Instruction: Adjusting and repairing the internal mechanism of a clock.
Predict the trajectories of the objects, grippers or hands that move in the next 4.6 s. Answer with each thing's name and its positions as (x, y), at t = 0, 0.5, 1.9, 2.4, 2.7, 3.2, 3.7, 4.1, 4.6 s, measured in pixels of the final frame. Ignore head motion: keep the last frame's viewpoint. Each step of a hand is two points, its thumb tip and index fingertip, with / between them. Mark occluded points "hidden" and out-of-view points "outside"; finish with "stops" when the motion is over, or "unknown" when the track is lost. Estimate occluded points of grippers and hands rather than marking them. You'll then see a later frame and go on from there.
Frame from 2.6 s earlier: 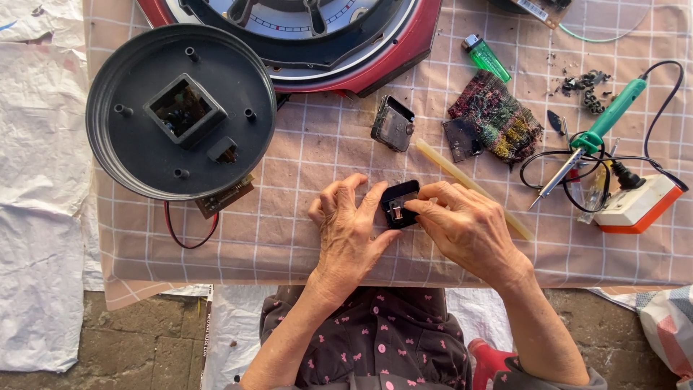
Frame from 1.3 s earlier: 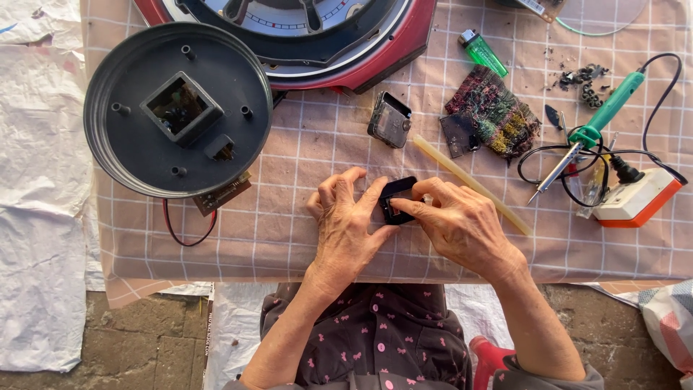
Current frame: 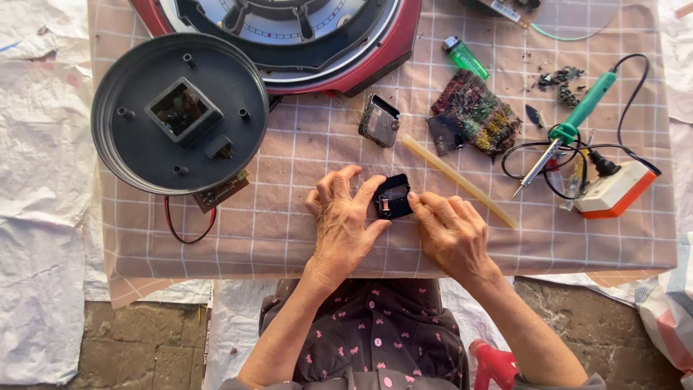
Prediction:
black clock movement case with copper coil: (393, 197) (404, 201) (413, 202) (411, 202) (404, 201) (402, 202) (400, 203) (399, 205) (399, 209)
left hand: (388, 226)/(383, 179) (397, 228)/(391, 182) (395, 205)/(406, 178) (397, 201)/(402, 183) (396, 199)/(394, 183) (395, 197)/(391, 187) (395, 195)/(393, 186) stops
right hand: (425, 209)/(411, 201) (438, 211)/(432, 189) (429, 213)/(432, 197) (429, 210)/(430, 197) (425, 205)/(426, 187) (421, 205)/(423, 189) (420, 201)/(420, 188) (420, 202)/(420, 192) (421, 209)/(422, 203)

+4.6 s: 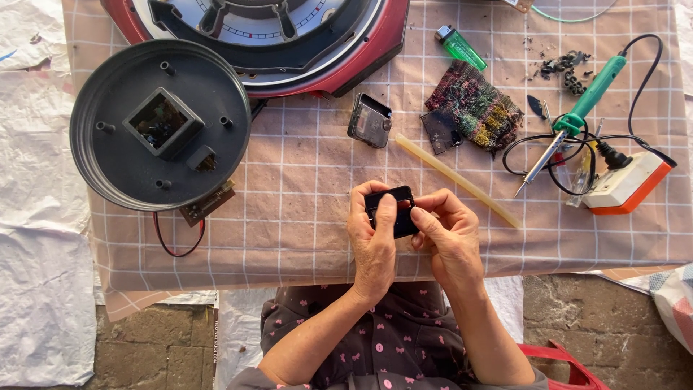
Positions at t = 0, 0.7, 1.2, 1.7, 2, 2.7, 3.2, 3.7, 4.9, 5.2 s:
black clock movement case with copper coil: (391, 212) (387, 215) (386, 220) (388, 225) (391, 223) (417, 222) (420, 214) (401, 214) (414, 206) (404, 211)
left hand: (385, 194)/(384, 192) (389, 194)/(382, 194) (389, 201)/(382, 198) (392, 210)/(385, 205) (394, 211)/(383, 207) (377, 208)/(399, 193) (364, 202)/(363, 186) (420, 214)/(392, 183) (366, 196)/(369, 175) (382, 199)/(382, 177)
right hand: (414, 211)/(415, 204) (412, 214)/(414, 204) (412, 222)/(413, 204) (409, 230)/(416, 212) (412, 224)/(416, 208) (435, 204)/(433, 203) (439, 199)/(439, 202) (423, 198)/(419, 197) (434, 192)/(433, 194) (423, 196)/(424, 196)

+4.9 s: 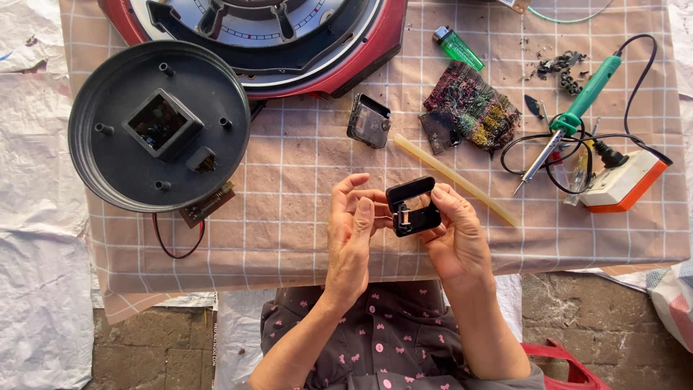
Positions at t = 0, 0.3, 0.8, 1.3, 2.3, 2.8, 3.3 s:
black clock movement case with copper coil: (414, 207) (405, 212) (386, 211) stops
left hand: (367, 197)/(369, 176) (383, 200)/(382, 178) (387, 190)/(389, 183) (381, 186)/(379, 185) (382, 186)/(384, 182) (295, 195)/(303, 188) (295, 195)/(301, 188)
right hand: (433, 193)/(433, 195) (423, 197)/(424, 197) (397, 194)/(399, 189) (398, 194)/(399, 186) (401, 218)/(399, 206) (472, 242)/(471, 231) (526, 247)/(528, 236)

